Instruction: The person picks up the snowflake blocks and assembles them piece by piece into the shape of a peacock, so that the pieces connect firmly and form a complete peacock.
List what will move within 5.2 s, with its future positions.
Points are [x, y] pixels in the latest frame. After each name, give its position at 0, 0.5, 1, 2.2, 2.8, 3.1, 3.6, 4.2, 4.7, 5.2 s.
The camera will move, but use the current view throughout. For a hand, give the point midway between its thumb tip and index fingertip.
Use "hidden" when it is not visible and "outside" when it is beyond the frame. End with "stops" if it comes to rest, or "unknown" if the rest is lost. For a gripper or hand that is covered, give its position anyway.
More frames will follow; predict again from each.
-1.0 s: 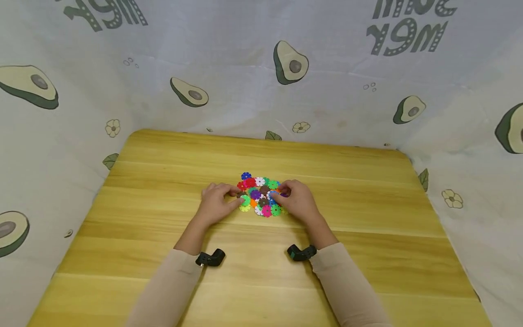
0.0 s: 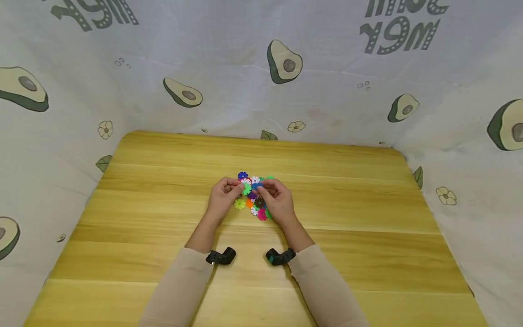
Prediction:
white snowflake block: hidden hidden [269, 191] [257, 187] [258, 189] hidden hidden hidden hidden hidden
orange snowflake block: hidden hidden hidden hidden hidden [275, 187] [271, 185] [256, 187] [256, 188] hidden
right hand: [268, 186] [265, 190] [267, 185] [266, 188] [264, 190] [278, 184] [277, 185] [267, 189] [265, 190] [262, 193]

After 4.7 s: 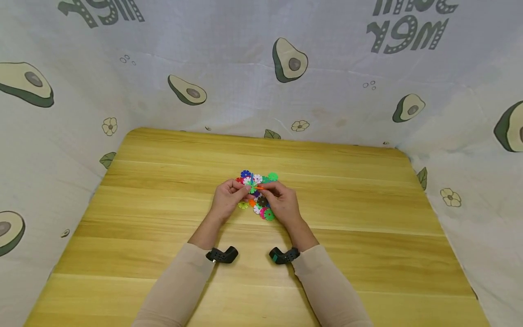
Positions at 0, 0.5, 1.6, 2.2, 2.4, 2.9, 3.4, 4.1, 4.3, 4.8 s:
orange snowflake block: [260, 187] hidden [254, 180] [255, 183] [255, 183] [251, 177] stops
purple snowflake block: [256, 193] [256, 192] [258, 187] [258, 188] [258, 186] [257, 180] stops

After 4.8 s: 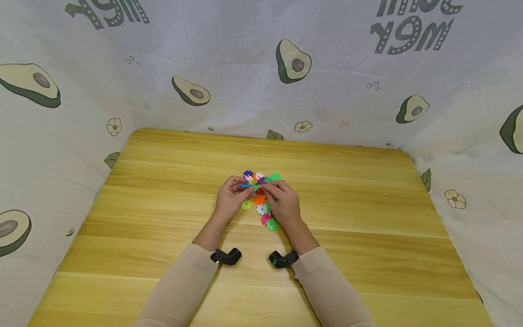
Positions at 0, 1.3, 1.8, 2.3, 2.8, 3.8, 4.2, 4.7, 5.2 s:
purple snowflake block: [261, 181] [253, 179] [255, 185] [261, 192] [262, 194] [260, 192] [254, 182] stops
white snowflake block: hidden [254, 186] [255, 191] [256, 199] [256, 200] [256, 198] [254, 190] stops
brown snowflake block: hidden [265, 188] [268, 183] [267, 181] [266, 182] [262, 180] [251, 172] stops
right hand: [270, 189] [273, 187] [280, 182] [281, 181] [279, 182] [275, 183] [269, 192] stops

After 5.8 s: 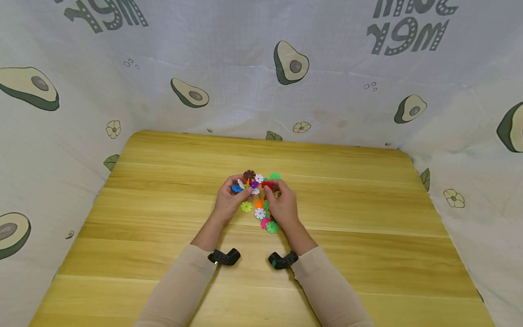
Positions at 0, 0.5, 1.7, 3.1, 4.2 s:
blue snowflake block: [237, 188] [239, 189] [238, 190] [237, 193] [223, 178]
white snowflake block: [241, 183] [242, 185] [240, 184] [240, 187] [230, 174]
orange snowflake block: [248, 183] [250, 184] [247, 182] [246, 184] [237, 177]
white snowflake block: [256, 191] [256, 195] [256, 191] [255, 193] [237, 189]
red snowflake block: [266, 185] [262, 186] [260, 181] [258, 182] [246, 183]
light green snowflake block: [268, 205] [268, 205] [268, 200] [264, 191] [242, 195]
left hand: [258, 184] [259, 185] [258, 187] [259, 189] [247, 178]
right hand: [274, 186] [273, 184] [274, 199] [276, 193] [267, 208]

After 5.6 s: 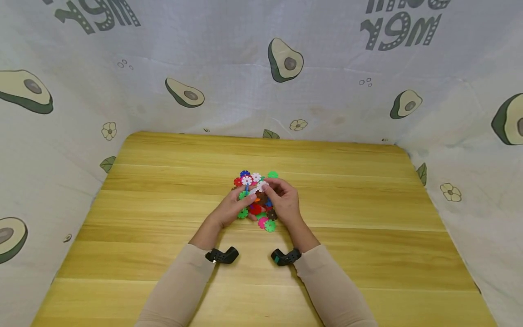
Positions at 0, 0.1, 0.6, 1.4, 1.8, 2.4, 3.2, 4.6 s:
blue snowflake block: [268, 203] [268, 203] [268, 203] [268, 203] [268, 203] [270, 198] [261, 189] [262, 186]
right hand: [273, 184] [274, 184] [271, 186] [274, 185] [277, 185] [277, 199] [271, 187] [286, 193]

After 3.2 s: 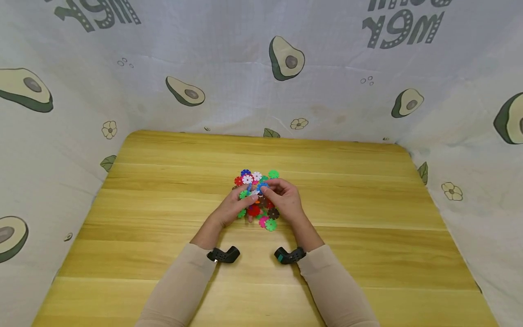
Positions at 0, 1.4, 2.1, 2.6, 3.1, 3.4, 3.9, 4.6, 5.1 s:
white snowflake block: [254, 193] [256, 189] [262, 198] [257, 191] [251, 183] [242, 175] [243, 178] [248, 185] [250, 187]
orange snowflake block: hidden [254, 197] [259, 207] [260, 207] [252, 191] [247, 181] hidden hidden hidden
purple snowflake block: hidden [249, 202] hidden hidden [247, 197] [245, 189] hidden hidden hidden
white snowflake block: hidden hidden hidden hidden hidden [241, 193] [250, 192] [253, 201] [252, 203]
brown snowflake block: hidden [262, 200] hidden hidden [261, 193] [256, 180] [255, 174] [261, 183] [264, 187]
red snowflake block: [254, 211] [253, 208] [253, 216] [253, 218] [252, 203] [252, 194] [260, 185] [265, 195] [266, 200]
light green snowflake block: [242, 213] [242, 208] [244, 213] [242, 209] [241, 204] [242, 202] [257, 197] [260, 209] [258, 212]
white snowflake block: hidden hidden hidden hidden hidden [262, 194] [267, 188] [274, 179] [273, 181]
blue snowflake block: [262, 188] [263, 185] [270, 198] [269, 200] [257, 178] [246, 168] [241, 170] [249, 176] [252, 179]
yellow snowflake block: hidden [279, 193] [266, 184] [263, 187] [247, 171] [234, 166] [230, 176] [237, 181] [239, 182]
left hand: [269, 194] [262, 188] [270, 196] [271, 198] [258, 181] [248, 178] [254, 180] [263, 186] [265, 187]
right hand: [272, 186] [287, 193] [279, 182] [274, 184] [279, 184] [274, 194] [273, 195] [287, 178] [286, 179]

